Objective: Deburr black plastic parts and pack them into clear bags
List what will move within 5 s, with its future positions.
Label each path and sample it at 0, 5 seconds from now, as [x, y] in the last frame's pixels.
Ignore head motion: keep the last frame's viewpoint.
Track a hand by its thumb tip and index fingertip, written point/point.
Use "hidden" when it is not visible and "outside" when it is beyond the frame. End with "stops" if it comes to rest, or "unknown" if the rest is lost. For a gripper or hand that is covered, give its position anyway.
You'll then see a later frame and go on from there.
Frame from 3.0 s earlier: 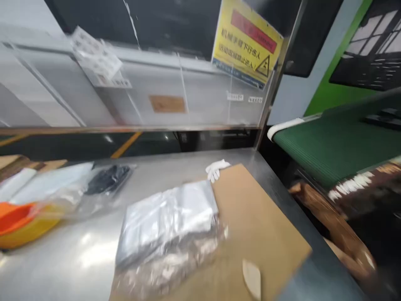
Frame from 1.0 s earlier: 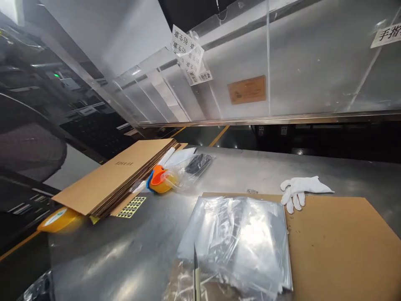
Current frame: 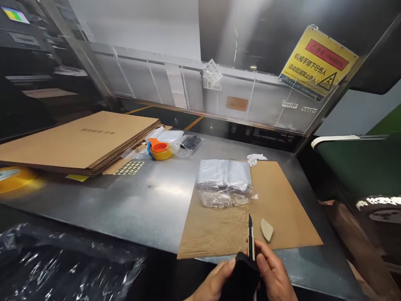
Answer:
black plastic housing: [241, 280] [199, 229]
left hand: [239, 255]/[255, 276] [177, 234]/[195, 214]

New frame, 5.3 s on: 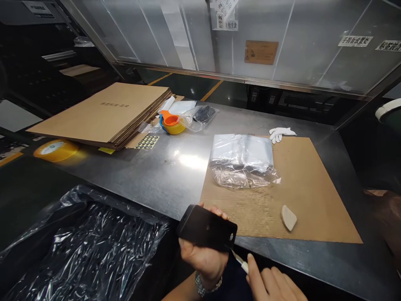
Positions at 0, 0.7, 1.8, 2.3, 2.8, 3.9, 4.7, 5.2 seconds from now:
black plastic housing: [207, 229] [212, 222] [223, 222] [226, 224] [228, 226] [249, 242] [257, 264] [257, 269]
utility knife: hidden hidden [256, 257] [258, 257] [258, 257] [253, 257] [273, 226] [275, 233]
left hand: [186, 228]/[202, 206] [192, 209]/[211, 200] [207, 203]/[227, 199] [212, 200]/[233, 207] [215, 201]/[236, 204] [244, 213]/[261, 234] [249, 227]/[272, 263] [253, 232]/[274, 276]

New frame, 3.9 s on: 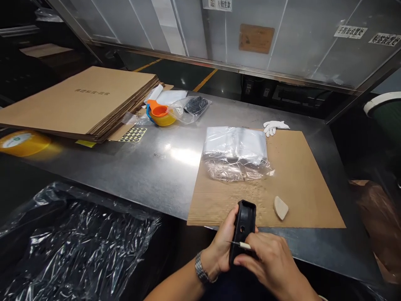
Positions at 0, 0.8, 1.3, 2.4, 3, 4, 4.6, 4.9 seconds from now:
black plastic housing: [243, 232] [250, 252] [251, 257] [244, 245] [241, 238] [254, 215] [248, 236] [249, 239]
utility knife: [247, 247] [266, 217] [268, 222] [278, 234] [263, 242] [290, 238] [267, 237] [262, 237]
left hand: [238, 205]/[254, 224] [243, 218]/[265, 251] [247, 223]/[267, 263] [237, 211]/[257, 236] [231, 208]/[250, 224] [228, 200]/[243, 200] [244, 227]/[242, 210] [248, 230]/[241, 215]
right hand: [235, 257]/[250, 259] [254, 224]/[255, 215] [256, 224]/[264, 237] [263, 223]/[260, 224] [249, 243]/[254, 250] [270, 235]/[271, 224] [269, 245]/[260, 224] [265, 244]/[258, 222]

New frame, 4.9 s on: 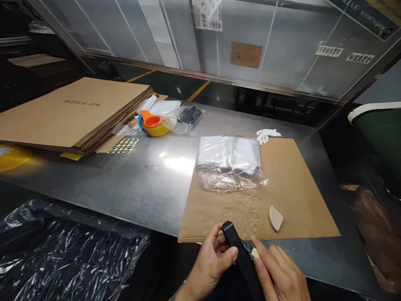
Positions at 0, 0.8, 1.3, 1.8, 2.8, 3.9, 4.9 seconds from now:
black plastic housing: [242, 258] [243, 258] [240, 259] [240, 262] [240, 266] [235, 269] [246, 244]
utility knife: [256, 254] [256, 254] [258, 258] [258, 260] [259, 257] [260, 246] [279, 241]
left hand: [240, 248]/[234, 230] [241, 247]/[236, 234] [240, 250]/[238, 234] [240, 254]/[239, 232] [241, 260]/[243, 237] [237, 262]/[247, 247] [225, 236]/[224, 231]
right hand: [258, 262]/[251, 237] [259, 262]/[253, 236] [260, 264]/[254, 239] [261, 266]/[253, 241] [263, 262]/[254, 239] [261, 252]/[252, 234] [261, 250]/[255, 246]

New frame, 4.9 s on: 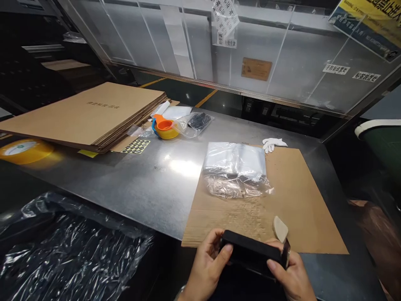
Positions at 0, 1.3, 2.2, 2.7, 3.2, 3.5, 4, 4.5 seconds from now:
black plastic housing: [252, 253] [251, 274] [220, 221] [223, 219] [226, 217] stops
utility knife: [285, 253] [287, 266] [255, 201] [254, 208] [253, 221] stops
small clear plastic bag: hidden hidden hidden hidden [239, 192] [248, 223] [248, 232] [229, 213]
left hand: [232, 242]/[230, 237] [225, 292]/[228, 266] [217, 228]/[218, 229] unknown
right hand: [267, 260]/[260, 255] [277, 281]/[268, 279] [258, 205]/[254, 200] [247, 196]/[238, 188] [244, 192]/[246, 198] [248, 224]/[252, 229] [261, 211]/[264, 224] [244, 236]/[235, 217]

